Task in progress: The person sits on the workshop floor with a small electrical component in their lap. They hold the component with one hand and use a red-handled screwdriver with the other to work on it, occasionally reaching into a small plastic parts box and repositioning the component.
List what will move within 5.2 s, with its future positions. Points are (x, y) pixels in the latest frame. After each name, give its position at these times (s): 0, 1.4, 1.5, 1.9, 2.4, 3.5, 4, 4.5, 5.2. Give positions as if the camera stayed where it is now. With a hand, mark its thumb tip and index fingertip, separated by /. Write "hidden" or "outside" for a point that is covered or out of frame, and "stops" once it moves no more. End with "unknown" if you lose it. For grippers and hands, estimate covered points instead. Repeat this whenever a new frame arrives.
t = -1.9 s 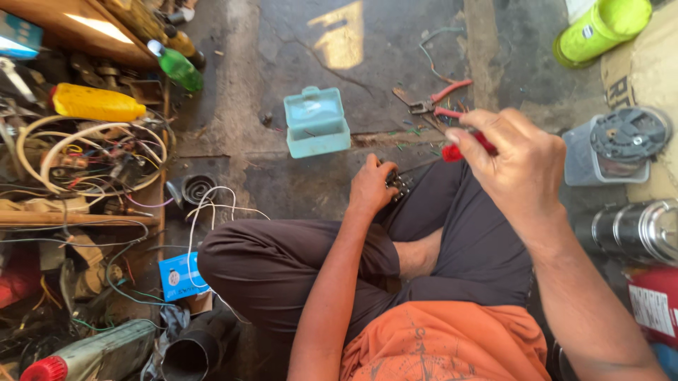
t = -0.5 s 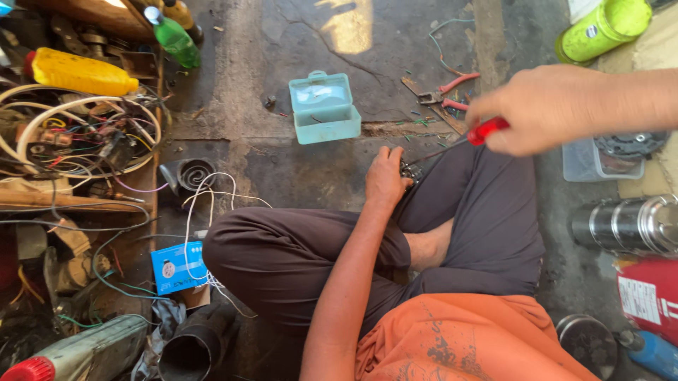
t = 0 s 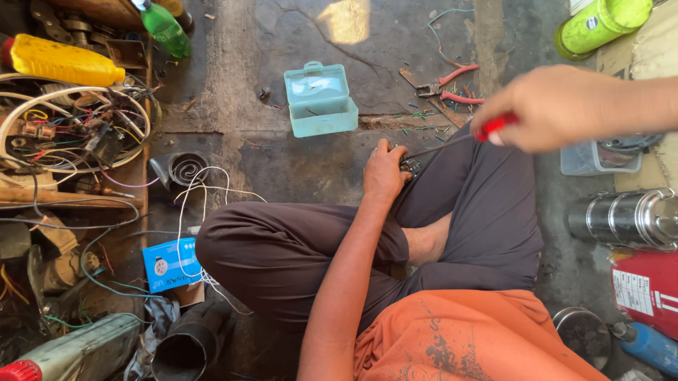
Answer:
red-handled screwdriver: (479, 133) (473, 146) (476, 140) (473, 138) (467, 140) (475, 135) (479, 135) (452, 126) (461, 105)
black electrical component with metal terminals: (408, 169) (405, 166) (406, 167) (405, 167) (405, 167) (393, 155) stops
left hand: (409, 177)/(405, 151) (408, 178)/(404, 152) (407, 178)/(404, 153) (405, 178)/(402, 151) (406, 178)/(402, 151) (397, 148)/(390, 143) stops
right hand: (513, 142)/(480, 132) (518, 150)/(492, 138) (509, 149)/(486, 137) (500, 145)/(474, 139) (509, 150)/(473, 147) (503, 147)/(483, 129) (510, 147)/(487, 129) (503, 122)/(476, 117) (511, 34)/(495, 39)

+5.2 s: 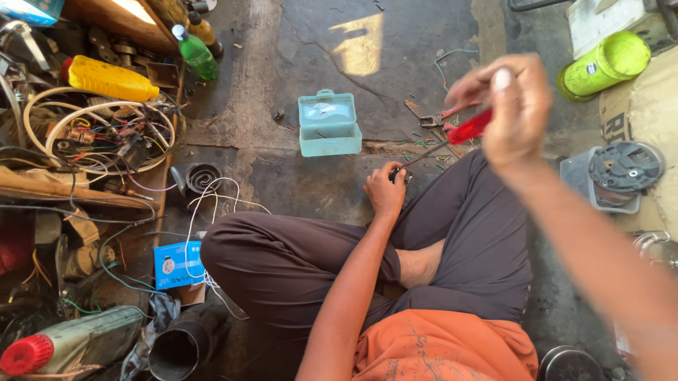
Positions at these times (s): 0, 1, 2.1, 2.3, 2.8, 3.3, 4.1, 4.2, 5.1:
red-handled screwdriver: (452, 138) (444, 140) (446, 138) (446, 142) (443, 148) (442, 150) (441, 146) (444, 150) (440, 156)
right hand: (497, 79)/(484, 82) (462, 122)/(472, 91) (474, 121)/(482, 96) (463, 117)/(470, 100) (447, 127)/(455, 105) (441, 124)/(458, 99) (449, 130)/(458, 106) (451, 124)/(461, 102) (480, 148)/(463, 140)

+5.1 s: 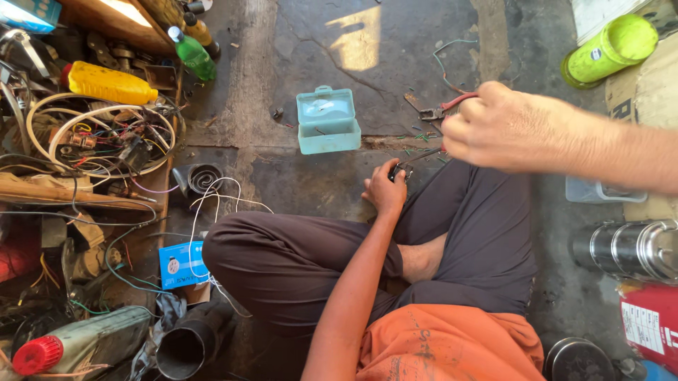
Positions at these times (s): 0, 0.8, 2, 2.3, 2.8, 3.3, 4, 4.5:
red-handled screwdriver: (440, 149) (451, 141) (455, 150) (477, 137) (451, 153) (477, 151) (470, 138) (447, 153)
left hand: (403, 174)/(396, 162) (410, 173)/(404, 161) (418, 188)/(399, 165) stops
right hand: (480, 141)/(462, 133) (490, 142)/(460, 129) (507, 147)/(477, 139) (491, 138)/(477, 122) (499, 157)/(485, 155) (481, 139)/(511, 148) (486, 139)/(483, 126) (500, 153)/(481, 143)

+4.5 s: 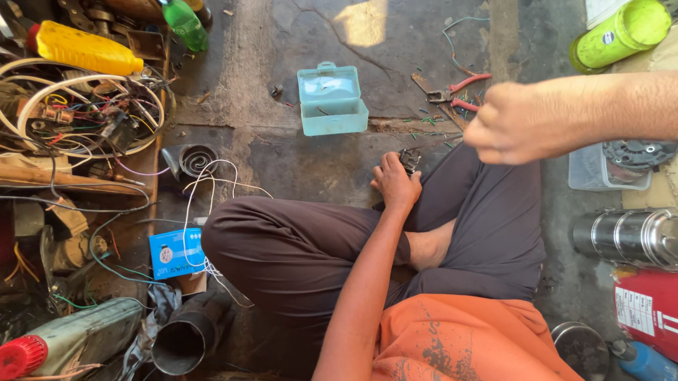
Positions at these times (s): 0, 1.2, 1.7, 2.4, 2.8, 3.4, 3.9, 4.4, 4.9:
red-handled screwdriver: (458, 138) (483, 160) (482, 159) (456, 153) (468, 145) (459, 153) (455, 151) (457, 150) (462, 155)
black electrical component with metal terminals: (409, 162) (403, 172) (401, 172) (402, 174) (401, 171) stops
left hand: (419, 175)/(398, 157) (405, 168)/(400, 160) (405, 167)/(399, 159) (398, 170)/(393, 161) stops
right hand: (514, 138)/(494, 127) (514, 181)/(504, 165) (513, 179)/(503, 165) (489, 170)/(477, 136) (488, 147)/(514, 101) (459, 150)/(484, 123) (464, 138)/(479, 109) (470, 142)/(480, 108) (464, 149)/(485, 124)

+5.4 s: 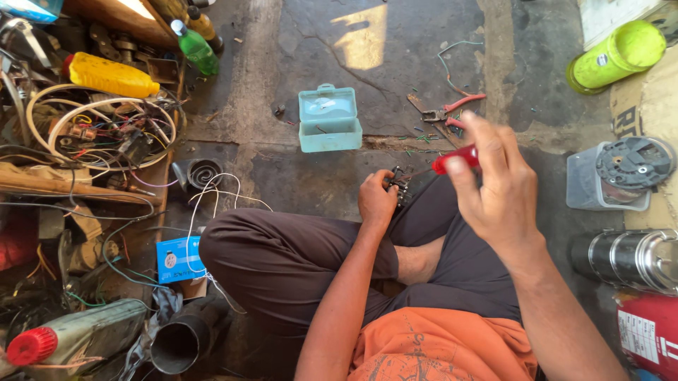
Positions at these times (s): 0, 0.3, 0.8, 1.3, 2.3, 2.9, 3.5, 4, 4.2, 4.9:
red-handled screwdriver: (439, 166) (442, 176) (437, 176) (439, 167) (436, 177) (462, 164) (463, 168) (458, 180) (456, 169) (461, 169)
right hand: (450, 164)/(470, 127) (446, 165)/(462, 124) (435, 166)/(449, 131) (447, 160)/(464, 122) (486, 178)/(464, 168) (490, 178)/(472, 158) (482, 176)/(472, 158) (488, 198)/(471, 183) (466, 178)/(461, 163) (474, 178)/(458, 157)

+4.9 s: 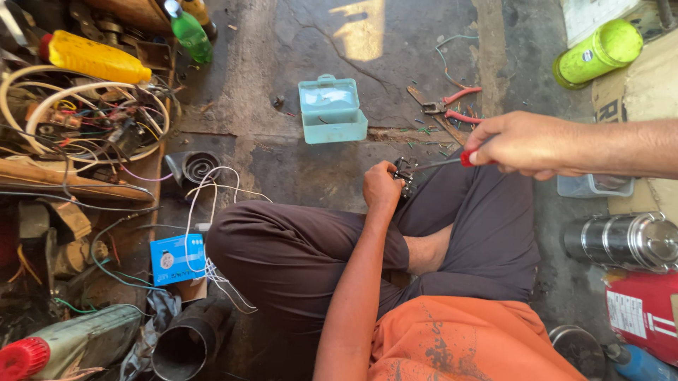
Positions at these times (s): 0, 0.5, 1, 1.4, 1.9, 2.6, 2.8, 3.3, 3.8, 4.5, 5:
red-handled screwdriver: (466, 159) (463, 168) (457, 156) (459, 153) (460, 158) (476, 129) (485, 70) (438, 110) (436, 105) stops
left hand: (403, 182)/(393, 169) (402, 181)/(393, 168) (404, 182)/(394, 168) (404, 181)/(395, 165) (406, 180)/(396, 164) (404, 183)/(394, 169) (379, 152)/(363, 155) (344, 151)/(343, 160) (356, 157)/(362, 163) (362, 154)/(372, 160) (358, 157)/(364, 165)
right hand: (480, 167)/(461, 147) (510, 172)/(489, 162) (494, 166)/(471, 158) (473, 169)/(461, 153) (499, 161)/(465, 153) (489, 142)/(469, 109) (501, 91)/(490, 64) (445, 120)/(444, 102) (346, 138)/(342, 135) (350, 136)/(345, 130) (371, 114)/(370, 107)

